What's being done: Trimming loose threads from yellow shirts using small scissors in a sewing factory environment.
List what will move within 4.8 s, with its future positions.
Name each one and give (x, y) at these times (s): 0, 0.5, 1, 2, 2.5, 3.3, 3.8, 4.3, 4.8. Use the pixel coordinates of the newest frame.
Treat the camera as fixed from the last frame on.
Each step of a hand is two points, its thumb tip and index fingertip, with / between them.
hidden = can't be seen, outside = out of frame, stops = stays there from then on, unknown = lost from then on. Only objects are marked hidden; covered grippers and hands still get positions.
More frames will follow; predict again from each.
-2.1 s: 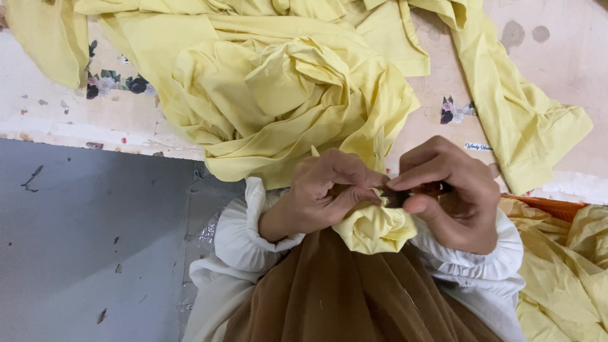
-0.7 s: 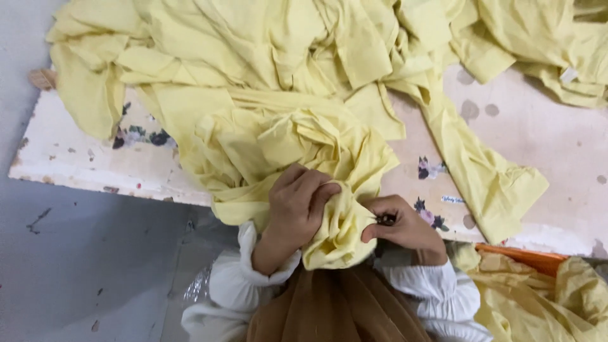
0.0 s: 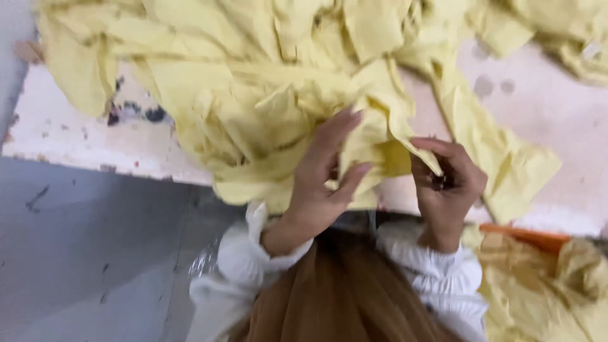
yellow shirt: (290, 138) (297, 141) (305, 138) (309, 141) (305, 140) (314, 154) (314, 139) (318, 143) (320, 140)
small black thread scissors: (439, 180) (393, 213) (426, 215) (429, 202) (436, 212) (521, 214) (440, 205) (473, 205) (425, 192)
left hand: (359, 140)/(354, 98) (363, 151)/(357, 144) (380, 177)/(387, 176) (391, 194)/(367, 187) (389, 226)/(366, 181) (297, 141)/(293, 134) (365, 197)/(359, 198) (377, 196)/(366, 204) (370, 197)/(362, 209)
right hand: (412, 153)/(416, 143) (371, 187)/(370, 182) (379, 203)/(383, 198) (396, 177)/(397, 185) (408, 206)/(394, 214) (467, 191)/(483, 190) (401, 190)/(408, 172) (435, 195)/(420, 202) (417, 192)/(435, 186)

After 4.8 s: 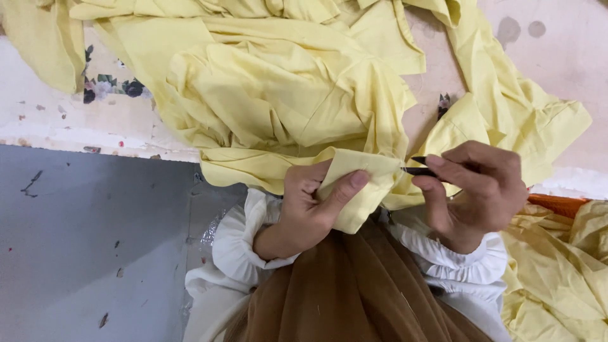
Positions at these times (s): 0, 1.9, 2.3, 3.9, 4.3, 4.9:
small black thread scissors: (429, 168) hidden (414, 184) (414, 189) (413, 185) (410, 179)
left hand: (363, 178)/(355, 191) (333, 190)/(333, 215) (338, 199)/(333, 223) (366, 180)/(365, 173) (351, 173)/(343, 179) (360, 179)/(348, 178)
right hand: (420, 168)/(441, 161) (496, 250)/(466, 230) (391, 195)/(414, 180) (380, 162)/(380, 167) (427, 219)/(440, 218) (401, 179)/(404, 180)

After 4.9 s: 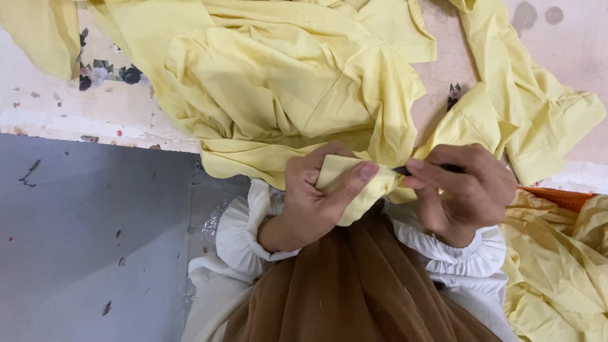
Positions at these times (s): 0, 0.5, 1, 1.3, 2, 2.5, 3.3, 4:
yellow shirt: (309, 103) (301, 112) (323, 115) (308, 107) (316, 116) (331, 117) (341, 111) (336, 110)
small black thread scissors: (423, 171) (559, 113) (504, 117) (443, 145) (433, 209) (552, 194) (468, 200) (500, 188)
left hand: (370, 170)/(357, 168) (370, 175)/(361, 176) (322, 122)/(343, 115) (391, 163)/(388, 144) (399, 168)/(408, 164) (402, 189)/(406, 185) (383, 175)/(390, 174) (363, 177)/(376, 192)
right hand: (412, 170)/(416, 171) (501, 81)/(537, 49) (470, 88)/(503, 68) (398, 138)/(413, 123) (418, 151)/(405, 161) (516, 176)/(497, 161) (436, 209)/(457, 171) (483, 203)/(481, 176)

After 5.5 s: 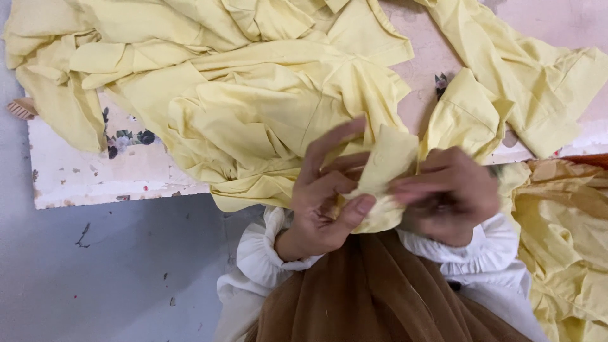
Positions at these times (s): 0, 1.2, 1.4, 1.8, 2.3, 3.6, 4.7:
small black thread scissors: (447, 199) (412, 176) (410, 173) (415, 173) (418, 172) (411, 202) (405, 188)
left hand: (369, 195)/(353, 198) (371, 200)/(345, 213) (371, 200)/(345, 212) (370, 198)/(345, 210) (366, 196)/(346, 214) (361, 180)/(352, 201) (355, 177)/(351, 198)
right hand: (412, 193)/(413, 188) (390, 183)/(407, 157) (387, 173)/(409, 159) (393, 175)/(412, 157) (393, 171)/(403, 162) (368, 160)/(378, 161) (365, 158)/(374, 156)

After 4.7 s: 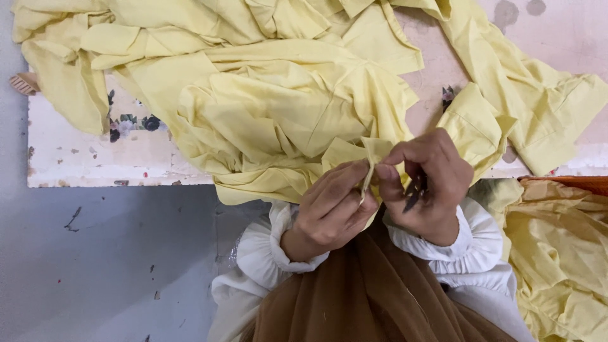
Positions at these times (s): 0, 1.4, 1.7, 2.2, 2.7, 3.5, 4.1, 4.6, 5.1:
yellow shirt: (310, 131) (313, 132) (312, 132) (311, 133) (310, 128) (308, 135) (288, 144) (294, 141) (292, 148)
small black thread scissors: (415, 191) (397, 170) (428, 174) (423, 167) (398, 202) (455, 140) (569, 259) (433, 195) (460, 169)
left hand: (368, 177)/(361, 198) (363, 185)/(346, 208) (361, 184)/(347, 209) (363, 183)/(342, 197) (347, 190)/(306, 140) (357, 195)/(320, 158) (360, 203)/(322, 163) (365, 214)/(328, 170) (373, 211)/(337, 160)
right hand: (378, 159)/(386, 157) (383, 168)/(388, 165) (396, 180)/(410, 157) (407, 169)/(401, 135) (369, 214)/(360, 199) (437, 117)/(445, 129) (550, 272)/(547, 291) (416, 173)/(403, 181) (431, 146)/(421, 159)

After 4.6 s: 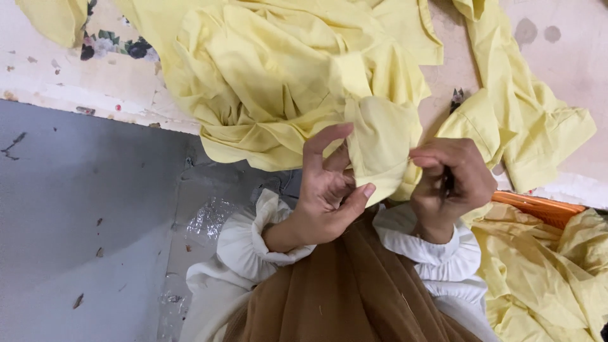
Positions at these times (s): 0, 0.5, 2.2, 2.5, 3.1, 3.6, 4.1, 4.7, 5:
yellow shirt: (313, 95) (312, 100) (313, 99) (312, 96) (324, 102) (335, 94) (351, 63) (329, 54) (333, 50)
small black thread scissors: (447, 181) (481, 159) (394, 220) (416, 200) (491, 159) (526, 141) (597, 78) (488, 31) (512, 96)
left hand: (373, 188)/(348, 133) (382, 187)/(360, 124) (372, 193)/(317, 126) (369, 180)/(306, 113) (352, 189)/(338, 139) (372, 139)/(378, 151) (389, 79)/(365, 96) (393, 77)/(371, 107) (389, 78)/(417, 77)
right hand: (436, 155)/(418, 162) (458, 130)/(440, 144) (379, 196)/(369, 184) (389, 217)/(405, 185) (450, 150)/(449, 152) (498, 119)/(492, 160) (556, 66)/(531, 82) (465, 21)/outside (479, 92)/(463, 78)

